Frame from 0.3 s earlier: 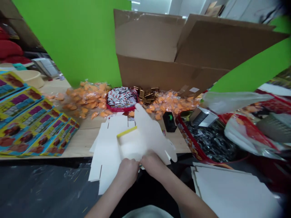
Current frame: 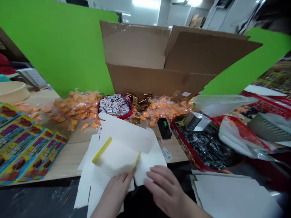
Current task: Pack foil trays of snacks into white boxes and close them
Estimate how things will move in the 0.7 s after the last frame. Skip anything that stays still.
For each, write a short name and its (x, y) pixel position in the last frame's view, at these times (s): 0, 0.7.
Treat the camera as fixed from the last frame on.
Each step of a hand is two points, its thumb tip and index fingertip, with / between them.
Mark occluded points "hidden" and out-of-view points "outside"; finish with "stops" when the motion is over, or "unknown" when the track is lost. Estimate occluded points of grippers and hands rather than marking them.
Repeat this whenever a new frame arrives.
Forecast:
white folding box with colorful printed exterior: (119, 156) (132, 149)
stack of flat white box blanks: (232, 197) (235, 211)
left hand: (124, 189)/(135, 172) outside/(182, 210)
right hand: (153, 181)/(143, 173) outside

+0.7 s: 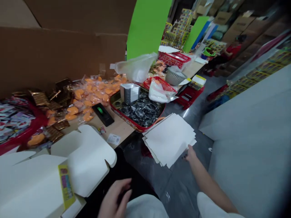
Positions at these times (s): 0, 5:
orange plastic colander: (159, 120) (27, 43)
right hand: (187, 141)/(185, 142) (70, 66)/(68, 40)

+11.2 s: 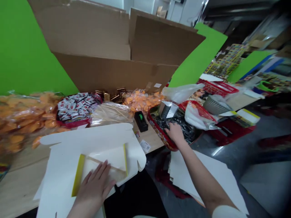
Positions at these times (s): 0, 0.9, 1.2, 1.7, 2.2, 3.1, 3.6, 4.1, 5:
white folding box with colorful printed exterior: (102, 165) (103, 163) (103, 163) (102, 164) (100, 166) (100, 166) (96, 165) (100, 161) (98, 165)
single wrapped wooden stick: (107, 165) (101, 160) (101, 160) (98, 164) stops
small black item in clear wrapper: hidden (133, 149) (109, 163) (114, 173) (114, 172) (114, 173) hidden hidden (112, 172)
foil tray: hidden hidden hidden (166, 101) (168, 101) (172, 97) (144, 119) (98, 165) (88, 173)
left hand: (113, 182)/(109, 167) (140, 147)/(137, 142) (117, 163)/(112, 157) (114, 174)/(114, 163) (109, 176)/(112, 169) (112, 174)/(114, 167) (120, 178)/(119, 158) (95, 189)/(97, 185) (92, 198)/(99, 182)
right hand: (166, 128)/(166, 126) (135, 148)/(133, 152) (160, 106)/(162, 103) (169, 102)/(171, 104) (170, 104)/(172, 104) (170, 101)/(172, 103) (155, 126)/(154, 129) (134, 107)/(133, 104) (142, 97)/(141, 99)

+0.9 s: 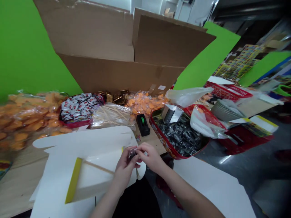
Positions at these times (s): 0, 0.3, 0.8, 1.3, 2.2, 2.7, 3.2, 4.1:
white folding box with colorful printed exterior: (98, 171) (98, 171) (98, 170) (97, 171) (97, 171) (89, 172) (95, 167) (93, 170)
small black item in clear wrapper: (132, 155) (107, 168) (111, 179) (111, 178) (111, 179) hidden hidden (109, 178)
foil tray: hidden hidden (171, 104) (173, 104) (177, 101) (144, 126) (92, 173) (82, 179)
left hand: (139, 155)/(136, 148) (114, 169)/(110, 161) (110, 181)/(111, 168) (104, 184)/(108, 175) (108, 180)/(111, 173) (115, 188)/(115, 166) (88, 198)/(91, 193) (84, 207)/(94, 188)
right hand: (134, 155)/(132, 159) (164, 109)/(165, 106) (174, 106)/(176, 108) (175, 107)/(176, 108) (174, 105)/(177, 106) (156, 132)/(156, 136) (136, 109)/(135, 106) (145, 100)/(144, 101)

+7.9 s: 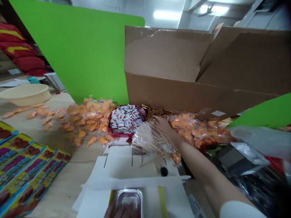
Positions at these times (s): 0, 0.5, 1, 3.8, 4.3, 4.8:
gold sachet: hidden (180, 118) outside outside stops
wrapped orange snack packet: hidden hidden hidden (97, 148) (82, 160) (60, 176)
right hand: (158, 123)/(155, 121) (181, 125)/(179, 118) outside outside/(174, 212) unknown

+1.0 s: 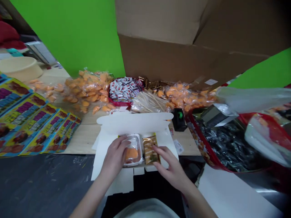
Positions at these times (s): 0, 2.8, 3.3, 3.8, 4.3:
gold sachet: (151, 150) (128, 150) stops
wrapped orange snack packet: hidden (101, 104) (90, 110) (78, 118) (145, 179)
left hand: (124, 150)/(130, 144) (105, 132)/(109, 137) unknown
right hand: (156, 161)/(152, 146) (163, 147)/(161, 144) unknown

